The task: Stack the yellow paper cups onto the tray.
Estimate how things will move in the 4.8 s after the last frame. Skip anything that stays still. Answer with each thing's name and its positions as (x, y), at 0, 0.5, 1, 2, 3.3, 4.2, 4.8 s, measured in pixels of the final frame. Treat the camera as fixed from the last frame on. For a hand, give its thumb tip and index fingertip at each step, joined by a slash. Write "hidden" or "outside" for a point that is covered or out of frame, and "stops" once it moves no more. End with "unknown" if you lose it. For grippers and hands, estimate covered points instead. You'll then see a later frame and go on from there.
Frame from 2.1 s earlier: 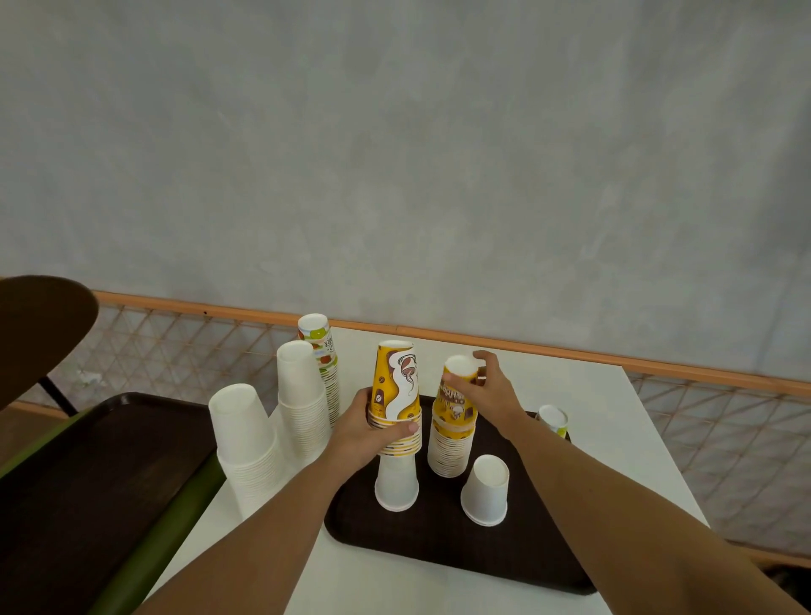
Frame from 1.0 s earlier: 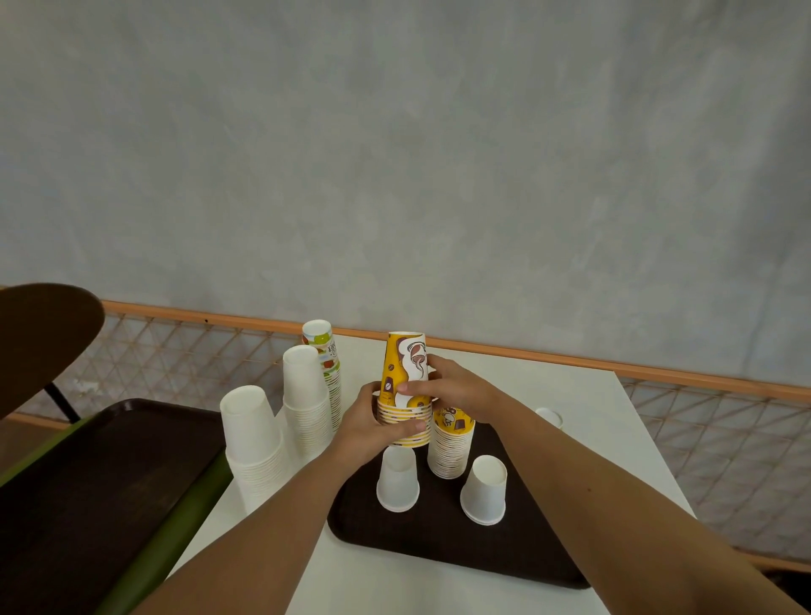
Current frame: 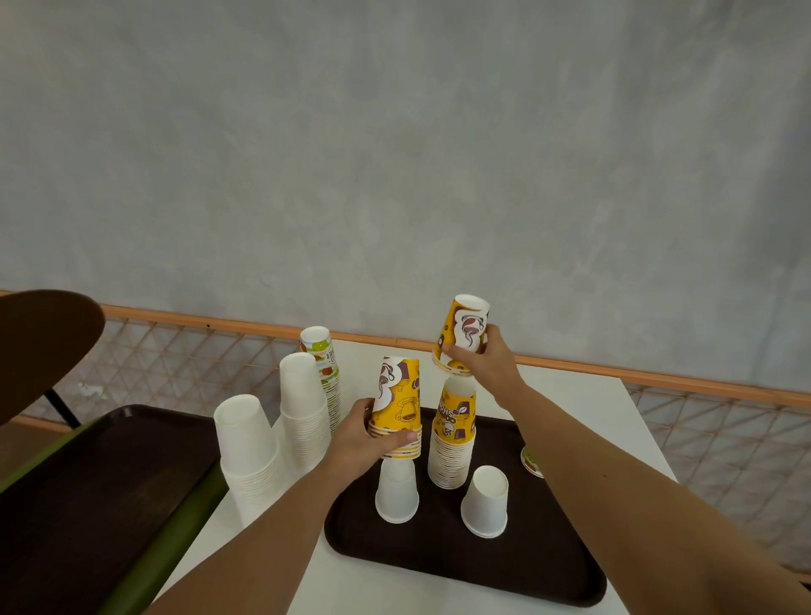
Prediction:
stack of yellow paper cups: (397, 407) (397, 401) (407, 390) (410, 392) (410, 338) (461, 385) (458, 387)
yellow paper cup: (463, 335) (458, 401) (456, 412) (456, 412) hidden hidden hidden
small bunch of yellow paper cups: (398, 392) (397, 386) (407, 374) (417, 352) (460, 392) hidden hidden
left hand: (414, 429)/(384, 397) (415, 421)/(384, 393) (426, 408)/(393, 379) (426, 414)/(394, 376) (430, 362)/(409, 350) (487, 376)/(451, 339) (379, 303)/(373, 297)
right hand: (446, 347)/(468, 331) (442, 380)/(471, 358) (404, 359)/(429, 332) (399, 362)/(412, 342) (450, 387)/(460, 352) (496, 334)/(482, 338) (419, 304)/(419, 290)

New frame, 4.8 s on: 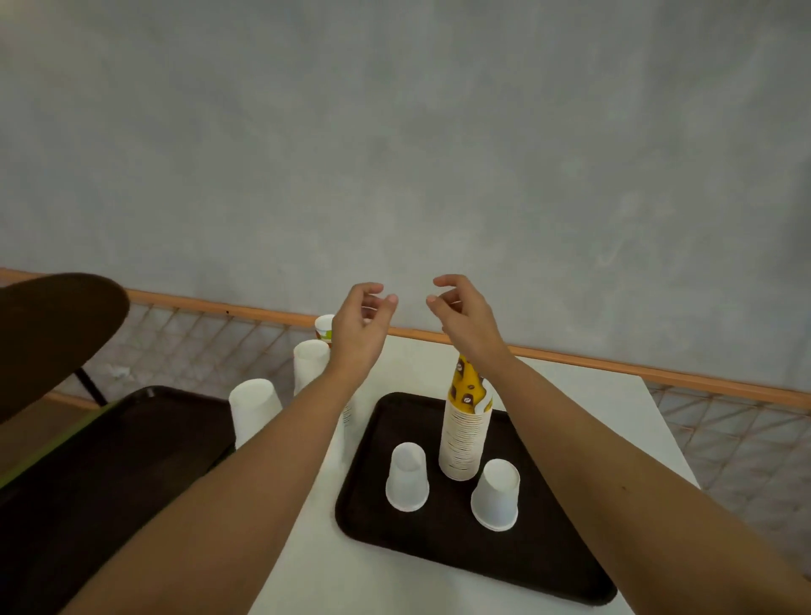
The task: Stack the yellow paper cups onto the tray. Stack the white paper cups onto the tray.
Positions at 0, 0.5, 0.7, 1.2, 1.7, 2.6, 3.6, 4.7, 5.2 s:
stack of white paper cups: (256, 413) (256, 413) (256, 413) (259, 448) (267, 451) (292, 441) (453, 457) (449, 470) (424, 473)
white paper cup: hidden hidden hidden hidden hidden hidden (462, 386) (567, 369) (512, 462)
white paper cup: hidden hidden hidden hidden hidden hidden hidden (453, 408) (426, 411)
left hand: (390, 292)/(384, 286) (216, 322)/(236, 329) (184, 377)/(205, 371) (271, 505)/(248, 459) (299, 504)/(271, 462) (315, 505)/(294, 458) (473, 538)/(444, 482) (483, 536)/(434, 479) (461, 540)/(410, 482)
right hand: (430, 293)/(431, 280) (256, 366)/(268, 333) (226, 407)/(254, 350) (225, 447)/(254, 400) (235, 450)/(261, 404) (252, 413)/(286, 381) (435, 393)/(453, 382) (527, 361)/(546, 351) (486, 480)/(507, 438)

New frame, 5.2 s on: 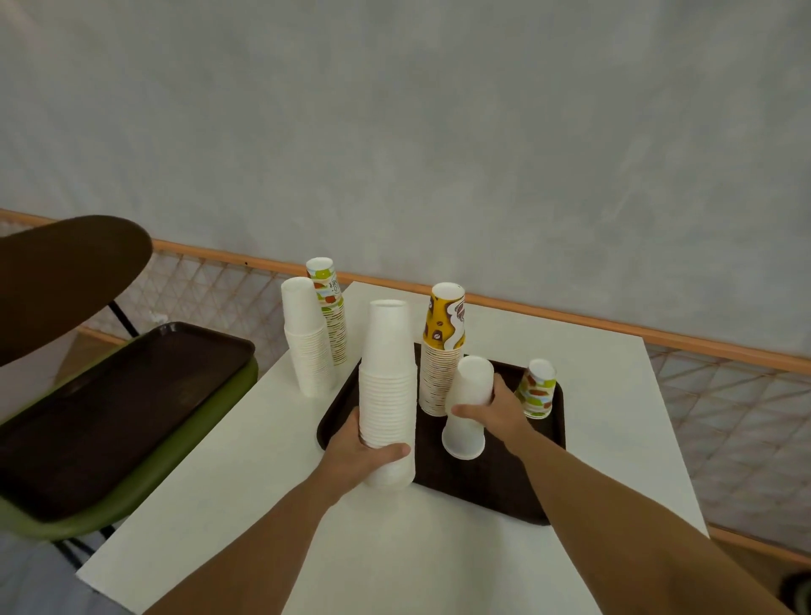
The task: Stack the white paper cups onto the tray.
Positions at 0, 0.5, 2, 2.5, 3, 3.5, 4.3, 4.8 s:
stack of white paper cups: (388, 394) (399, 394) (416, 402) (409, 404) (412, 399) (418, 404) (416, 433) (423, 429)
white paper cup: (470, 389) (475, 431) (475, 431) (475, 431) hidden hidden hidden hidden
white paper cup: (389, 336) (400, 335) (449, 266) (491, 376) (478, 424) stops
small bunch of white paper cups: hidden hidden hidden hidden hidden (423, 353) (432, 327) (450, 316)
left hand: (412, 449)/(378, 403) (423, 449)/(390, 401) (434, 455)/(405, 407) (428, 453)/(396, 407) (431, 448)/(399, 402) (437, 455)/(407, 408) (437, 465)/(407, 416) (443, 459)/(413, 411)
right hand: (450, 408)/(479, 376) (456, 403)/(486, 370) (436, 276)/(456, 254) (471, 389)/(504, 360) (458, 342)/(478, 319) (413, 361)/(415, 335) (424, 316)/(434, 294) (441, 306)/(450, 287)

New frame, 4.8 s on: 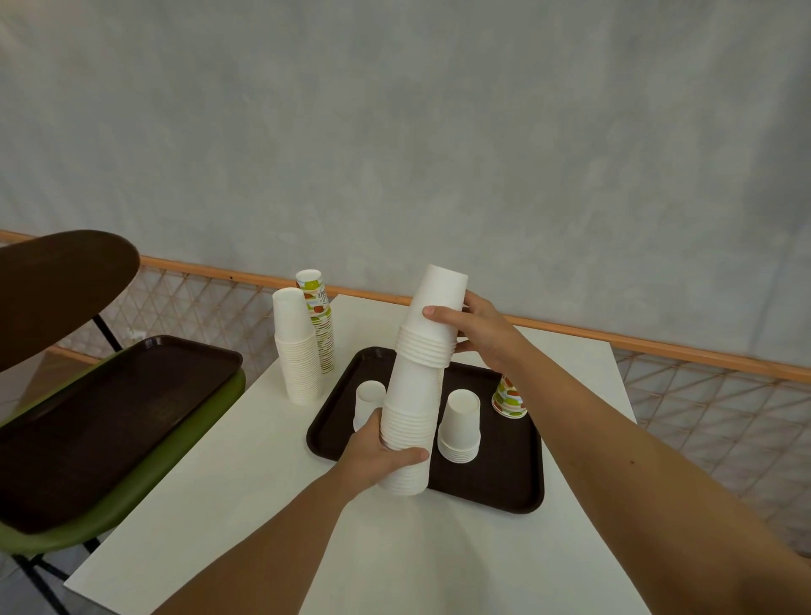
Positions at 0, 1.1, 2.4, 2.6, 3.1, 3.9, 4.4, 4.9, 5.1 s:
stack of white paper cups: (409, 425) (404, 406) (422, 392) (415, 422) (413, 419) (409, 418) (403, 406) (416, 400) (420, 398)
small bunch of white paper cups: (433, 316) (483, 334) (463, 415) (463, 415) (463, 415) (463, 415) (463, 415) hidden hidden
small bunch of white paper cups: hidden hidden (428, 346) (427, 338) (434, 315) (484, 315) (464, 374) (464, 406) (464, 406)
left hand: (429, 451)/(400, 409) (424, 444)/(393, 404) (441, 428)/(412, 390) (436, 435)/(410, 399) (432, 442)/(404, 403) (429, 446)/(398, 408) (424, 434)/(393, 395) (437, 426)/(407, 390) (441, 423)/(413, 386)
right hand: (424, 309)/(433, 293) (468, 331)/(491, 319) (410, 349)/(416, 338) (410, 332)/(417, 323) (422, 305)/(427, 299) (468, 307)/(487, 302) (446, 373)/(473, 355) (430, 338)/(442, 312) (413, 360)/(417, 331)

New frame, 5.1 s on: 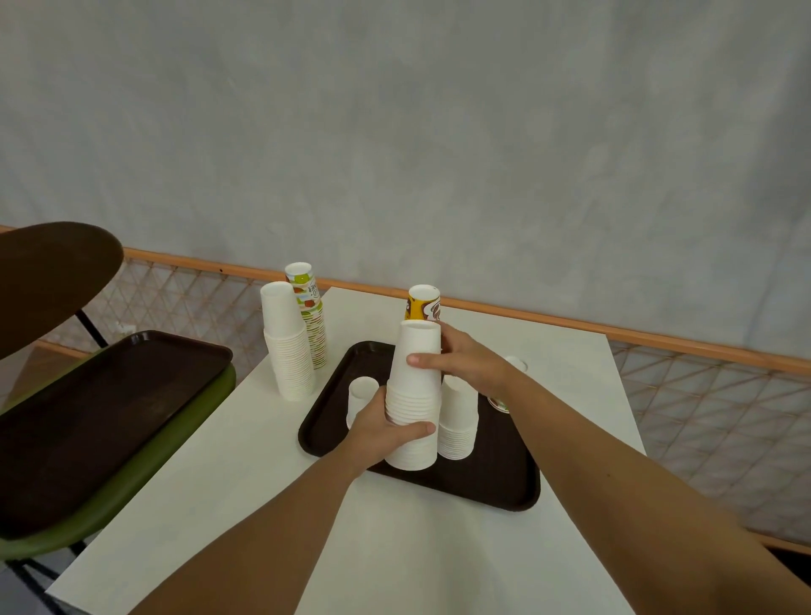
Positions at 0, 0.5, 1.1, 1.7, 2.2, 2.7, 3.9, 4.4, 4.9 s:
stack of white paper cups: (413, 396) (414, 392) (410, 418) (413, 410) (408, 404) (408, 400) (412, 418) (412, 395) (411, 394)
small bunch of white paper cups: hidden (416, 353) (426, 321) (466, 302) (463, 353) (459, 395) stops
small bunch of white paper cups: hidden hidden hidden hidden hidden hidden (421, 334) (442, 294) (479, 311)
left hand: (435, 422)/(406, 383) (435, 421)/(409, 384) (432, 434)/(406, 396) (435, 434)/(408, 395) (429, 426)/(402, 389) (429, 424)/(403, 385) (434, 421)/(408, 389) (434, 414)/(394, 373) (433, 410)/(395, 370)
right hand: (406, 357)/(410, 327) (403, 353)/(406, 334) (418, 309)/(420, 298) (461, 288)/(467, 288) (446, 348)/(474, 332) (441, 331)/(464, 305) (410, 333)/(415, 317) (430, 293)/(436, 280) (458, 312)/(480, 297)

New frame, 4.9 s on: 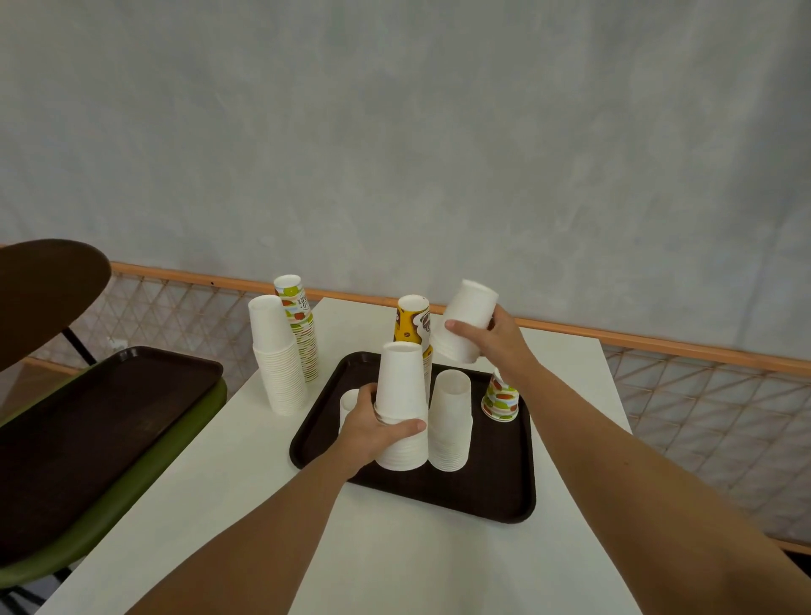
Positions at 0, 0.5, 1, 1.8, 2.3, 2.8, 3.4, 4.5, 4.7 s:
stack of white paper cups: (402, 407) (394, 409) (399, 406) (407, 382) (407, 403) (402, 392) (400, 390) (412, 405) (414, 398)
small bunch of white paper cups: (465, 322) (453, 374) (448, 409) (448, 409) (448, 409) (448, 409) hidden hidden hidden
small bunch of white paper cups: hidden hidden hidden (411, 354) (413, 335) (455, 293) (451, 372) (455, 402) (455, 402)
small bunch of white paper cups: hidden hidden hidden hidden hidden hidden hidden (420, 340) (427, 321)
left hand: (424, 423)/(385, 382) (417, 427)/(378, 386) (421, 421)/(383, 384) (419, 429)/(400, 387) (421, 428)/(399, 384) (416, 434)/(393, 389) (413, 430)/(388, 387) (423, 421)/(404, 375) (426, 424)/(405, 376)
right hand: (447, 322)/(469, 306) (434, 376)/(462, 347) (423, 340)/(444, 312) (396, 361)/(405, 346) (398, 335)/(411, 324) (440, 293)/(460, 284) (437, 365)/(462, 346) (404, 338)/(413, 327) (413, 317)/(423, 309)

